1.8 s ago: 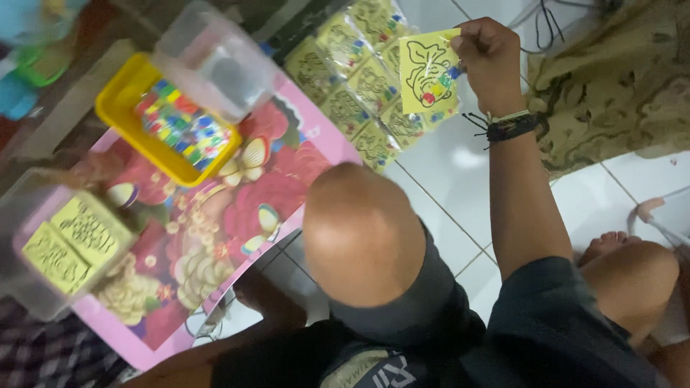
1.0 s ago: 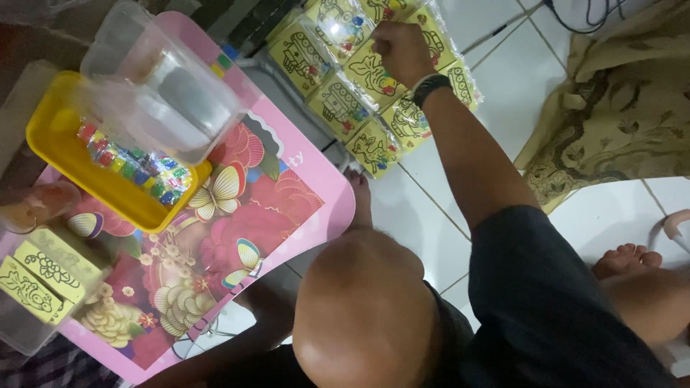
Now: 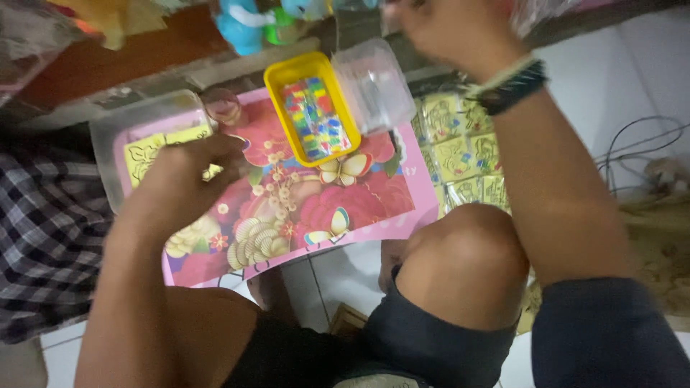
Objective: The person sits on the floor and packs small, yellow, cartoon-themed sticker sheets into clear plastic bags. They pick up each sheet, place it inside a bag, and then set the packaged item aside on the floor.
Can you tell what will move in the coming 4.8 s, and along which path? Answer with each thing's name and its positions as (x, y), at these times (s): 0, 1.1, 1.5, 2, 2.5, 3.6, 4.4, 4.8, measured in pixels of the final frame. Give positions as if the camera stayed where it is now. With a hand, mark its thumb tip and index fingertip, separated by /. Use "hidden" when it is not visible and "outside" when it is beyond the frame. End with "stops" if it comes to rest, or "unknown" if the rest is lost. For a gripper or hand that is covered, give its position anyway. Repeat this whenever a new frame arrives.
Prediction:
clear plastic bag: hidden (236, 116) (235, 138) (226, 148) (238, 140) (213, 144) (184, 143) (55, 172)
left hand: (235, 173)/(241, 154) (231, 157)/(163, 71) (234, 161)/(244, 130) (231, 147)/(227, 145) (240, 150)/(243, 139) (211, 152)/(185, 91) (155, 164)/(188, 130) (39, 213)/(57, 199)
right hand: (389, 6)/(406, 12) (259, 111)/(249, 109) (240, 114)/(234, 104) (233, 126)/(222, 86) (245, 128)/(239, 122) (232, 173)/(232, 156) (211, 134)/(181, 118) (180, 159)/(175, 140)

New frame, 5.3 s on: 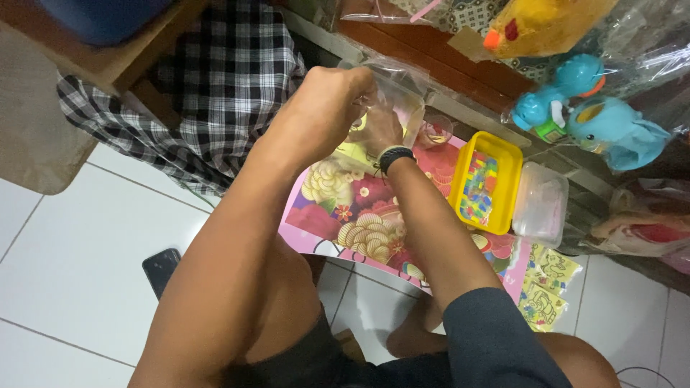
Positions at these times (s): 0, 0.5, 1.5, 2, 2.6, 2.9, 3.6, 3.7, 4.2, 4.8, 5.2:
yellow fish sticker sheet: (369, 130) (392, 135) (636, 162) (595, 167) (554, 190) (562, 181) (528, 219) (532, 224) (477, 199) (468, 191) (462, 196)
clear plastic bag: (386, 92) (429, 72) (527, 188) (518, 183) (516, 188) (524, 185) (505, 195) (504, 200) (472, 180) (464, 173) (465, 179)
strip of colorful sand sachets: hidden hidden hidden hidden hidden hidden hidden hidden hidden (478, 193) (557, 190)
left hand: (344, 109)/(361, 108) (388, 93)/(397, 87) (502, 179)/(518, 182) (509, 176)/(547, 116) (519, 186)/(546, 149) (506, 199)/(512, 167) (498, 192)/(586, 135) (498, 196)/(592, 149) (461, 173)/(496, 157) (456, 169)/(483, 149) (453, 169)/(481, 160)
right hand: (348, 141)/(365, 89) (410, 116)/(419, 120) (633, 170)/(635, 183) (596, 168)/(603, 182) (550, 178)/(559, 188) (571, 175)/(595, 154) (526, 190)/(540, 194) (526, 192)/(534, 197) (520, 181)/(519, 176) (485, 206)/(475, 207) (557, 190)/(564, 186)

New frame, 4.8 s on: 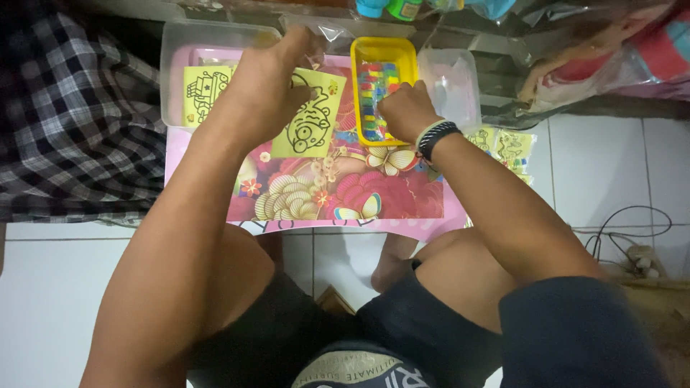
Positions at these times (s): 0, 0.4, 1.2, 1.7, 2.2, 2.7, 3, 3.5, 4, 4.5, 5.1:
yellow fish sticker sheet: (307, 113) (306, 120) (333, 135) (335, 137) (330, 140) (306, 102) (262, 64) (217, 68) (218, 58) (246, 60) (241, 61)
clear plastic bag: (312, 94) (314, 99) (343, 115) (343, 117) (340, 121) (311, 89) (264, 49) (217, 38) (218, 30) (249, 34) (242, 34)
strip of colorful sand sachets: (386, 105) (420, 68) (376, 84) (371, 94) (349, 105) (311, 118) (269, 89) (215, 94) (217, 84) (247, 85) (241, 88)
left hand: (303, 92)/(314, 57) (298, 94)/(318, 72) (329, 111)/(347, 93) (332, 115)/(345, 96) (347, 113)/(341, 95) (301, 67)/(305, 53) (240, 23)/(195, 28) (190, 19)/(205, 10) (185, 26)/outside (222, 18)/(219, 4) (214, 21)/(224, 6)
right hand: (397, 115)/(390, 121) (421, 69)/(423, 61) (381, 71)/(394, 71) (376, 84)/(381, 85) (370, 101)/(363, 105) (410, 43)/(404, 43) (365, 73)/(362, 67) (316, 60)/(320, 58) (318, 53)/(312, 45) (343, 36)/(349, 48) (325, 45)/(321, 50)

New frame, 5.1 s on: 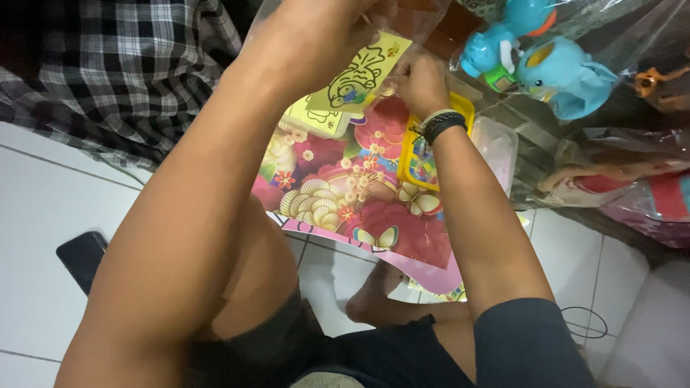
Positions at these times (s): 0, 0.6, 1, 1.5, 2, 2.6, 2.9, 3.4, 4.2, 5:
yellow fish sticker sheet: (362, 73) (370, 89) (402, 139) (403, 162) (406, 174) (423, 185) (429, 176) (460, 164) (482, 162) (474, 149)
clear plastic bag: (376, 51) (386, 69) (419, 124) (422, 148) (421, 162) (433, 175) (441, 165) (470, 151) (502, 141) (487, 125)
strip of colorful sand sachets: (349, 96) (363, 107) (395, 151) (396, 174) (401, 186) (416, 197) (421, 193) (452, 181) (479, 182) (474, 177)
wooden toothpick: hidden hidden (489, 123) (481, 149) (464, 148) hidden hidden hidden hidden hidden
left hand: (358, 30)/(374, 21) (378, 43)/(380, 50) (416, 110)/(423, 120) (410, 131)/(418, 142) (413, 146)/(424, 156) (436, 158)/(444, 168) (442, 146)/(458, 153) (478, 132)/(508, 106) (486, 140)/(508, 137) (485, 120)/(504, 105)
right hand: (401, 79)/(397, 82) (481, 98)/(478, 100) (525, 130)/(524, 130) (502, 146)/(507, 148) (486, 152)/(486, 152) (448, 165)/(448, 168) (459, 160)/(460, 161) (490, 144)/(484, 140) (540, 121)/(510, 131) (508, 130)/(516, 113)

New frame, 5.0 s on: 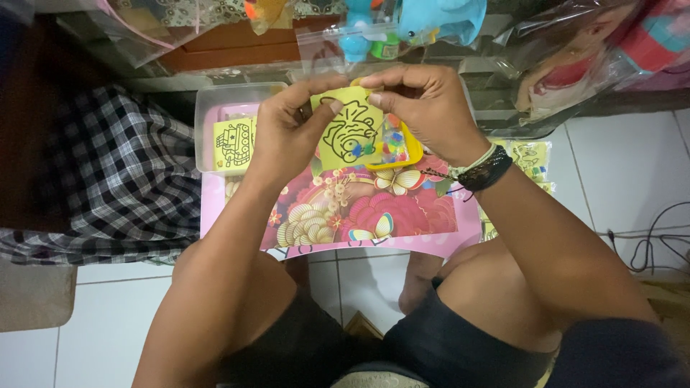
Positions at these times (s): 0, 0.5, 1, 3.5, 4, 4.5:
yellow fish sticker sheet: (348, 128) (345, 121) (347, 122) (527, 206) (452, 239) (454, 240)
clear plastic bag: (345, 105) (345, 112) (347, 119) (527, 206) (452, 239) (454, 240)
strip of colorful sand sachets: (364, 150) (355, 137) (357, 139) (529, 221) hidden hidden
left hand: (340, 102)/(345, 83) (335, 104)/(339, 91) (336, 106)/(333, 97) unknown
right hand: (369, 97)/(362, 82) (368, 100)/(366, 81) (367, 102)/(369, 96) (545, 207)/(542, 208) (470, 235)/(467, 236) (467, 234)/(472, 239)

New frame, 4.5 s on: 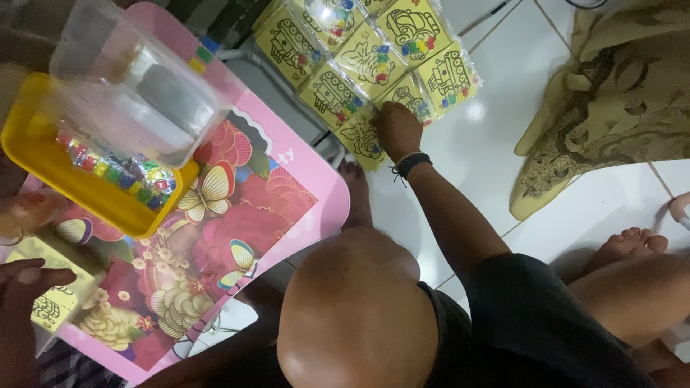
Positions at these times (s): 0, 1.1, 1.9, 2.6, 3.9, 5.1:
clear plastic bag: hidden hidden (162, 77) outside outside outside
left hand: (28, 273)/(68, 280) (83, 325)/(74, 291) outside/(16, 368) outside outside outside
right hand: (374, 120)/(384, 120) (97, 30)/(108, 16) (123, 69)/(136, 60) outside outside (51, 278)/outside

